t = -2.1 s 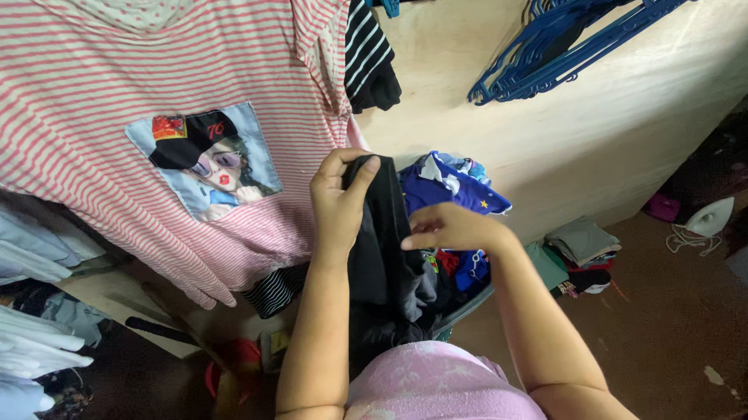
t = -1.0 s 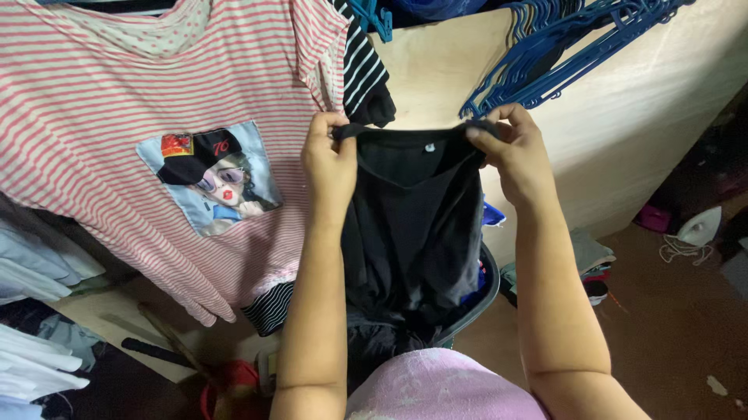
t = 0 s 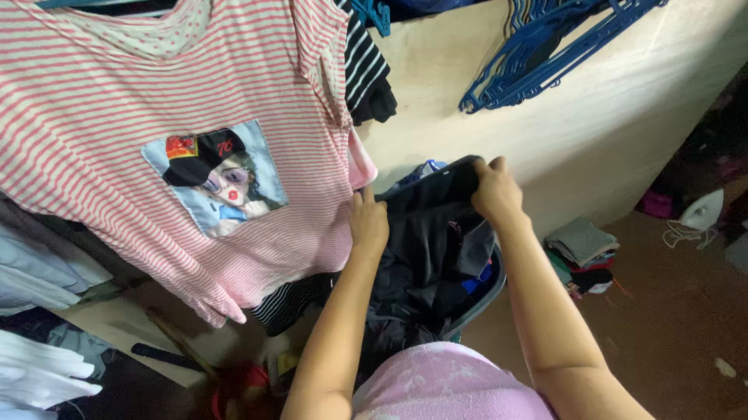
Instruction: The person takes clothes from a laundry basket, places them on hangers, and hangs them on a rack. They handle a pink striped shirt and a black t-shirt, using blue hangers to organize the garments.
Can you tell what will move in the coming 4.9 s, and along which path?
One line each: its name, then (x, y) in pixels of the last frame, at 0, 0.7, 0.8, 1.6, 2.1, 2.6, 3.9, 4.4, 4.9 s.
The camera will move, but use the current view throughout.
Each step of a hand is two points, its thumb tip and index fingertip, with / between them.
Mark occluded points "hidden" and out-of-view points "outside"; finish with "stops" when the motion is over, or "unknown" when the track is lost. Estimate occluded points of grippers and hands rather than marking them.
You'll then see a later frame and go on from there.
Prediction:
black t-shirt: (427, 257) (417, 283) (422, 262) (418, 249) (426, 286) (420, 310) (434, 263) (434, 278) (431, 278)
left hand: (381, 208)/(382, 203) (381, 252)/(386, 232) (385, 223)/(385, 202) (380, 189)/(374, 178) (394, 272)/(406, 260) (386, 295)/(402, 283) (409, 238)/(401, 217) (417, 271)/(407, 248) (418, 273)/(406, 249)
right hand: (480, 189)/(470, 163) (461, 229)/(456, 220) (462, 205)/(459, 182) (472, 196)/(481, 147) (469, 262)/(463, 255) (473, 284)/(457, 278) (542, 105)/(536, 86) (594, 29)/(599, 23) (608, 18)/outside

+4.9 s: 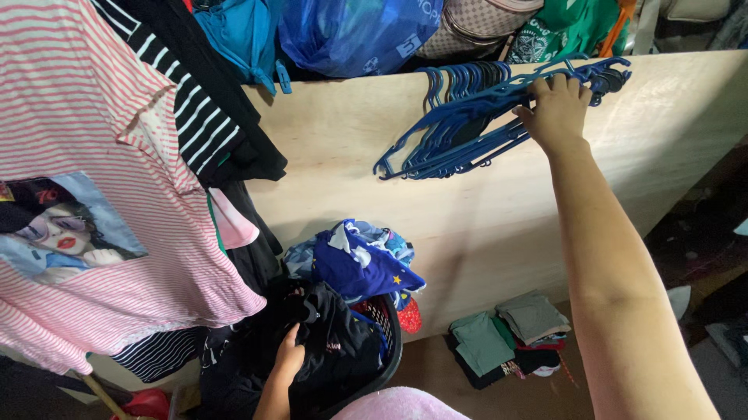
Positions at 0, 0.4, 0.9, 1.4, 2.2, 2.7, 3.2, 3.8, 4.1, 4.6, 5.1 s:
black t-shirt: (318, 350) (324, 351) (324, 351) (323, 351) (316, 345) (309, 315) (289, 334) (253, 303) (265, 307) (240, 331) (226, 340)
blue plastic hanger: hidden hidden (491, 127) (478, 98) (446, 160) (439, 179) (451, 207) (436, 225) (424, 232) (395, 259) (378, 260)
left hand: (303, 343)/(301, 313) (306, 347)/(304, 316) (307, 345)/(305, 313) (308, 348)/(305, 316) (292, 328)/(303, 308) (302, 261)/(312, 246) (294, 265)/(312, 244) (261, 204)/(287, 183) (258, 210)/(285, 191) (242, 243)/(268, 217) (236, 250)/(264, 223)
right hand: (512, 109)/(529, 89) (513, 92)/(515, 93) (451, 140)/(448, 148) (473, 109)/(472, 116) (450, 184)/(445, 183) (443, 214)/(439, 210) (456, 244)/(452, 242) (433, 260)/(431, 256) (418, 275)/(418, 271) (393, 297)/(392, 294) (380, 302)/(380, 299)

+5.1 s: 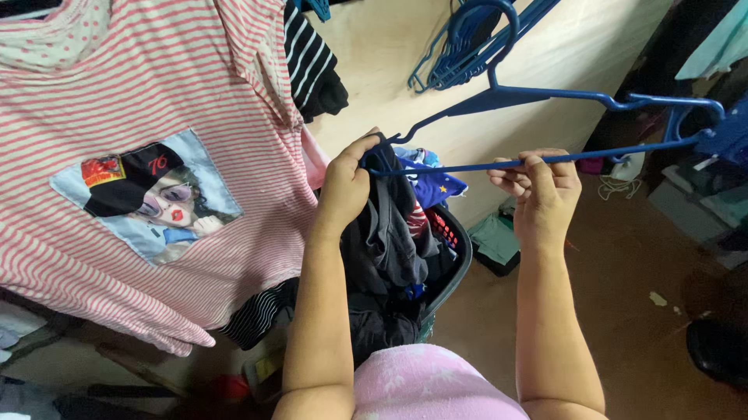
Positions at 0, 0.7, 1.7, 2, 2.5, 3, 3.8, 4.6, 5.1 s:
black t-shirt: (380, 251) (396, 245) (416, 239) (416, 243) (424, 237) (426, 227) (442, 235) (437, 212) (439, 218)
blue plastic hanger: (520, 123) (475, 131) (460, 100) (459, 101) (454, 107) (489, 110) (501, 90) (543, 83) (530, 104)
left hand: (358, 171)/(378, 137) (378, 160)/(393, 126) (398, 124)/(395, 120) (399, 126)/(396, 121) (399, 130)/(395, 114) (411, 133)/(404, 105) (415, 186)/(409, 186) (393, 154)/(395, 156) (391, 136)/(387, 135)
right hand: (533, 156)/(530, 155) (496, 158)/(490, 159) (422, 206)/(405, 198) (419, 213)/(428, 207) (482, 176)/(471, 172) (514, 132)/(502, 144) (526, 117)/(506, 125) (566, 115)/(541, 122) (550, 122)/(530, 133)

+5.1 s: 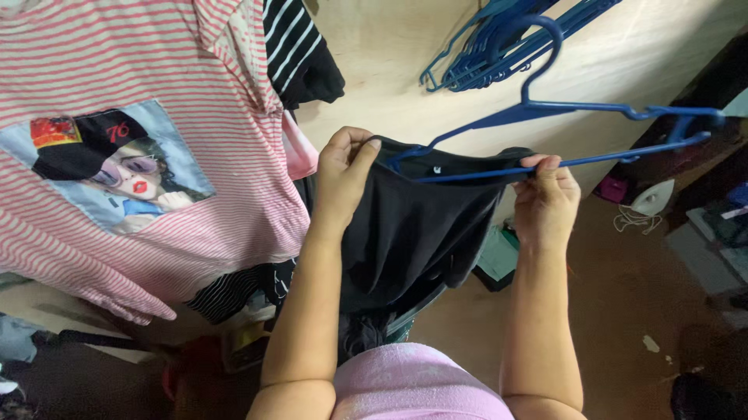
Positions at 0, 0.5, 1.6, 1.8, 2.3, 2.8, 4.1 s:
black t-shirt: (415, 239) (418, 241) (410, 257) (392, 239) (396, 242) (391, 246) (399, 250)
blue plastic hanger: (538, 134) (552, 137) (493, 146) (517, 141) (501, 142) (491, 151) (507, 137)
left hand: (378, 142)/(376, 140) (376, 124)/(371, 124) (402, 158)/(406, 147) (330, 123)/(333, 116) (368, 150)/(370, 154) (398, 157)/(390, 149) (385, 157)/(380, 141)
right hand: (556, 158)/(532, 166) (562, 164)/(536, 170) (512, 167)/(493, 173) (528, 167)/(506, 173) (523, 168)/(500, 176) (512, 173)/(492, 182) (526, 164)/(501, 174)

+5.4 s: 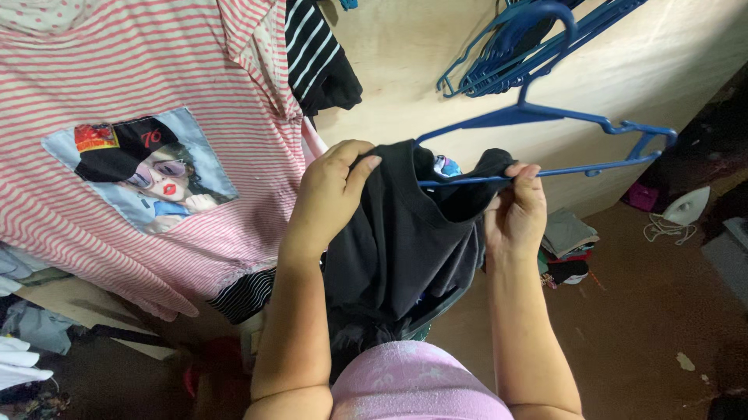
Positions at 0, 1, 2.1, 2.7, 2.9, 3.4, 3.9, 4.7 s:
black t-shirt: (400, 251) (387, 249) (375, 242) (384, 249) (375, 249) (378, 229) (386, 240) (392, 246)
blue plastic hanger: (520, 140) (430, 160) (354, 175) (375, 184) (382, 184) (361, 162) (370, 180) (378, 178)
left hand: (377, 160)/(370, 148) (401, 145)/(395, 143) (328, 157)/(318, 150) (356, 168)/(348, 161) (366, 169)/(358, 163) (327, 150)/(318, 147) (341, 162)/(332, 155) (351, 159)/(343, 153)
right hand: (540, 169)/(517, 176) (450, 173)/(428, 185) (500, 189)/(494, 173) (510, 174)/(488, 144) (486, 186)/(473, 146) (480, 197)/(474, 168) (516, 163)/(518, 154) (494, 178)/(503, 153)

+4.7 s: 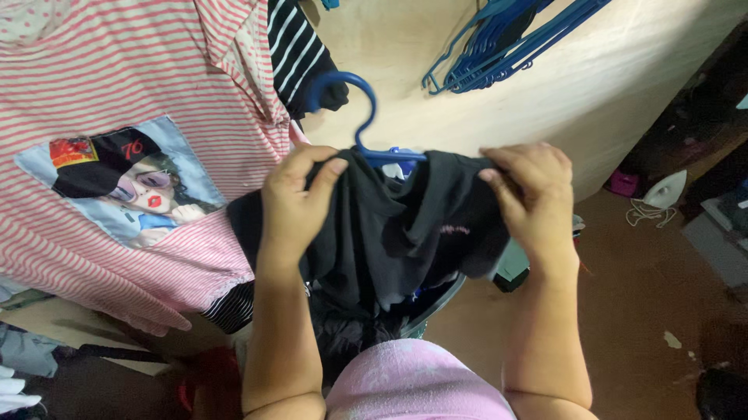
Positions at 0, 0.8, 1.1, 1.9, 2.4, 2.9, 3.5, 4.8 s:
black t-shirt: (386, 245) (412, 251) (418, 251) (417, 250) (412, 255) (412, 254) (399, 243) (412, 240)
blue plastic hanger: (368, 177) (438, 187) (466, 183) (482, 173) (476, 182) (455, 177) (411, 164) (431, 154)
left hand: (340, 160)/(332, 153) (398, 172)/(392, 161) (374, 177)/(364, 156) (331, 172)/(321, 153) (337, 162)/(341, 146) (367, 172)/(356, 164) (322, 150)/(311, 151) (339, 155)/(315, 150)
right hand: (482, 172)/(490, 148) (460, 176)/(471, 168) (492, 168)/(505, 165) (517, 159)/(528, 167) (501, 169)/(513, 172) (499, 165)/(512, 163) (534, 164)/(545, 160) (529, 153)/(527, 138)

